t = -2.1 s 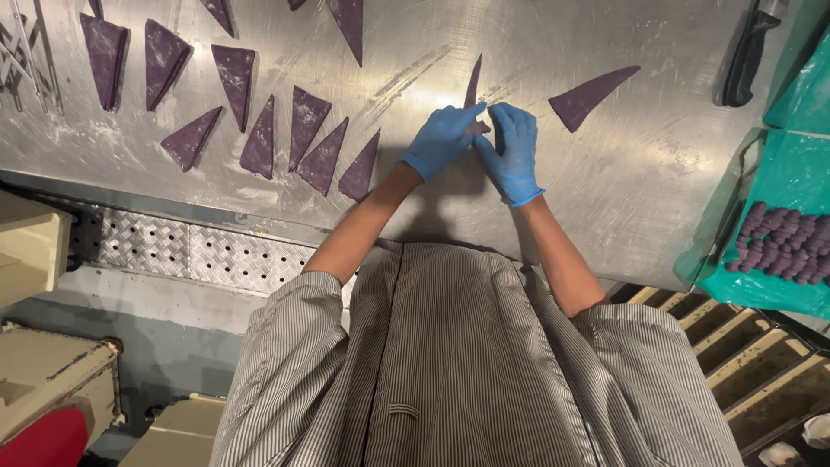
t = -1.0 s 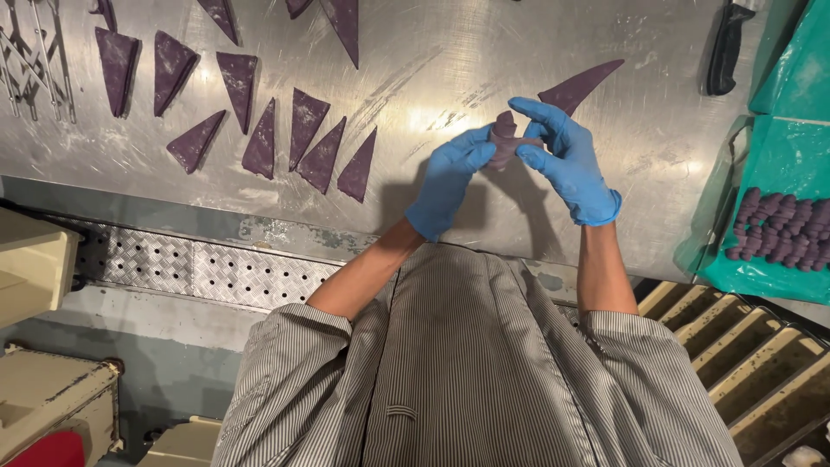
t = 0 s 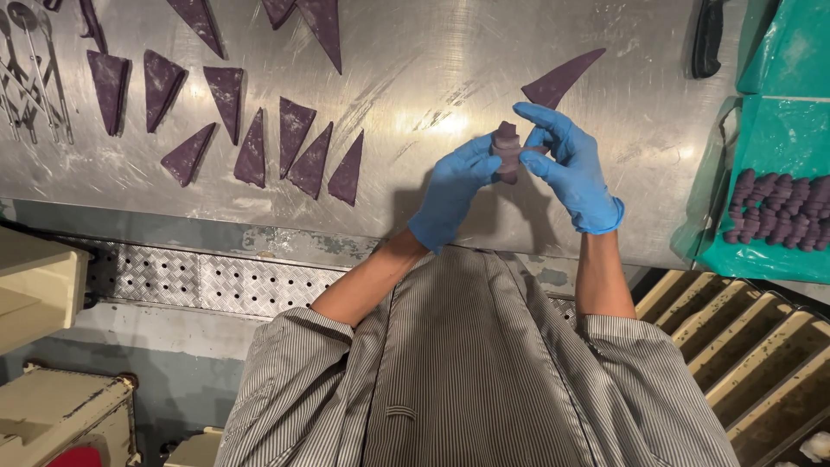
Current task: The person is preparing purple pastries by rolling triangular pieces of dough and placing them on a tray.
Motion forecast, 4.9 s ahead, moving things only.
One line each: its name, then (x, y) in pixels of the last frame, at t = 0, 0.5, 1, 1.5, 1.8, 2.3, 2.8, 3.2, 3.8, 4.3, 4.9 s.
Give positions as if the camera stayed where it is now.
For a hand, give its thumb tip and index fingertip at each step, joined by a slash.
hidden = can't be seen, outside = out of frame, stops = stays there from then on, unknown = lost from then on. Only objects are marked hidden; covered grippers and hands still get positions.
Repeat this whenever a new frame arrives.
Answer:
purple dough piece: (507, 152) (516, 154) (554, 155) (605, 163) (636, 173) (824, 220) (794, 212) (824, 189) hidden hidden hidden
purple dough piece: (558, 80) (558, 80) (558, 80) (558, 80) (558, 80) (536, 83) (509, 89) (510, 115) (473, 121) (447, 167) (435, 162)
left hand: (494, 163)/(507, 141) (508, 169)/(516, 143) (539, 170)/(548, 147) (579, 171)/(595, 152) (616, 170)/(628, 150) (496, 104)/(493, 65) (484, 114)/(475, 103) (497, 130)/(498, 110) (468, 156)/(452, 119) (437, 164)/(449, 161) (432, 196)/(434, 208)
right hand: (519, 162)/(520, 109) (534, 167)/(535, 115) (570, 169)/(576, 117) (614, 170)/(624, 125) (631, 181)/(618, 166) (808, 217)/(809, 221) (791, 208)/(795, 218) (751, 172)/(769, 166) (476, 129)/(470, 137) (480, 147)/(455, 172) (435, 136)/(425, 139)

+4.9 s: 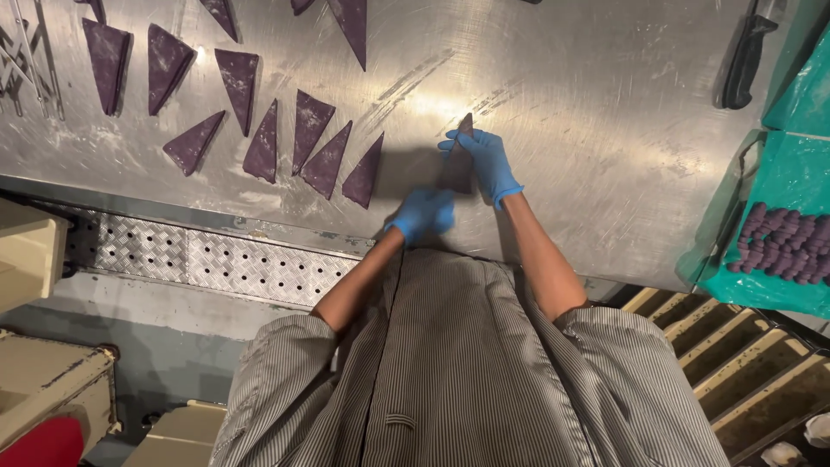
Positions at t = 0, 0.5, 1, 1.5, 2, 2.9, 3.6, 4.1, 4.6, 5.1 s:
purple dough piece: (458, 162) (463, 152) (471, 123) (476, 110) (470, 130) (469, 138) stops
left hand: (449, 195)/(449, 207) (476, 228)/(472, 184) (477, 231)/(476, 188) (479, 232)/(478, 188) (433, 186)/(445, 164) (455, 172)/(455, 160) (453, 182)/(450, 167) (457, 171)/(454, 157) (447, 176)/(456, 166) (452, 173)/(457, 158)
right hand: (461, 136)/(449, 137) (464, 125)/(453, 127) (484, 27)/(470, 36) outside (489, 174)/(491, 152) (474, 180)/(475, 171) (465, 186)/(473, 168) (468, 173)/(476, 160) (468, 177)/(468, 163) (466, 173)/(468, 160)

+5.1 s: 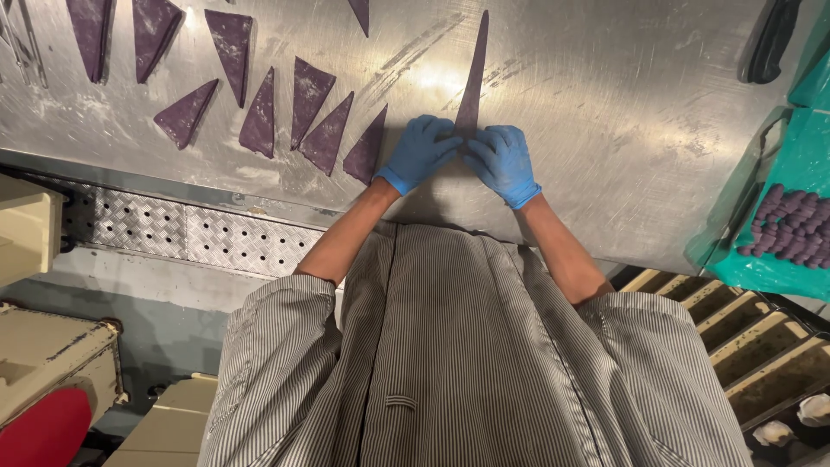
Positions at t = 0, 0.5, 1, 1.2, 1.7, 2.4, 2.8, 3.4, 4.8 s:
purple dough piece: (468, 117) (468, 113) (468, 104) (468, 101) (469, 89) (491, 127) (516, 153) (531, 166) (592, 172)
left hand: (453, 156)/(459, 140) (457, 151)/(461, 132) (456, 142)/(462, 121) (456, 138)/(461, 118) (463, 130)/(485, 99) (478, 135)/(491, 119) (501, 164)/(517, 132) (517, 181)/(529, 154) (577, 182)/(591, 154)
right hand: (468, 157)/(471, 143) (466, 153)/(469, 140) (467, 146)/(470, 123) (468, 138)/(470, 119) (469, 128)/(474, 106) (495, 146)/(495, 88) (522, 178)/(524, 112) (543, 184)/(547, 119) (609, 184)/(625, 119)

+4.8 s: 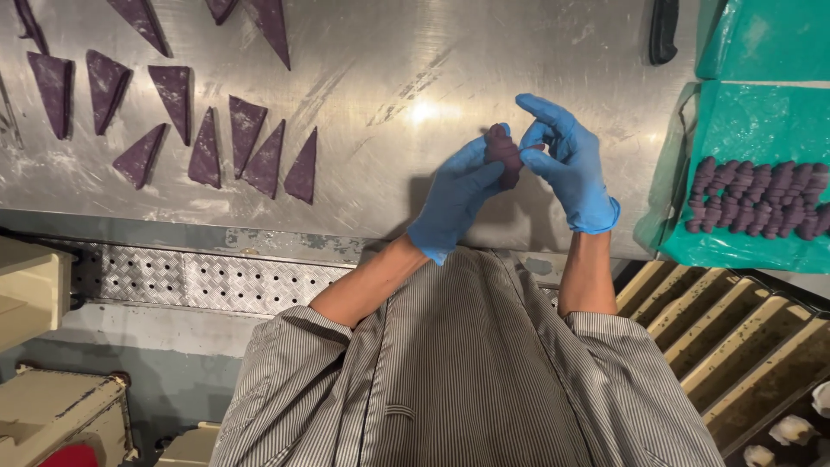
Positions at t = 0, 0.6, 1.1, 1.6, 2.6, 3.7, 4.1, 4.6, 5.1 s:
purple dough piece: (502, 154) (574, 152) (634, 160) (774, 167) (829, 175) hidden hidden hidden hidden
purple dough piece: (302, 173) (302, 173) (302, 173) (302, 173) (302, 173) (388, 172) (393, 164) (390, 155) (376, 152)
left hand: (494, 167)/(506, 142) (559, 164)/(574, 140) (612, 158)/(624, 142) (594, 164)/(592, 157) (380, 137)/(387, 128) (366, 208)/(367, 197) (390, 202)/(388, 191) (395, 192)/(385, 175) (389, 187)/(362, 159)
right hand: (521, 164)/(520, 104) (591, 158)/(601, 105) (643, 159)/(650, 127) (744, 179)/(744, 174) outside (386, 201)/(388, 166) (391, 187)/(389, 162) (399, 195)/(393, 169) (385, 180)/(383, 173)

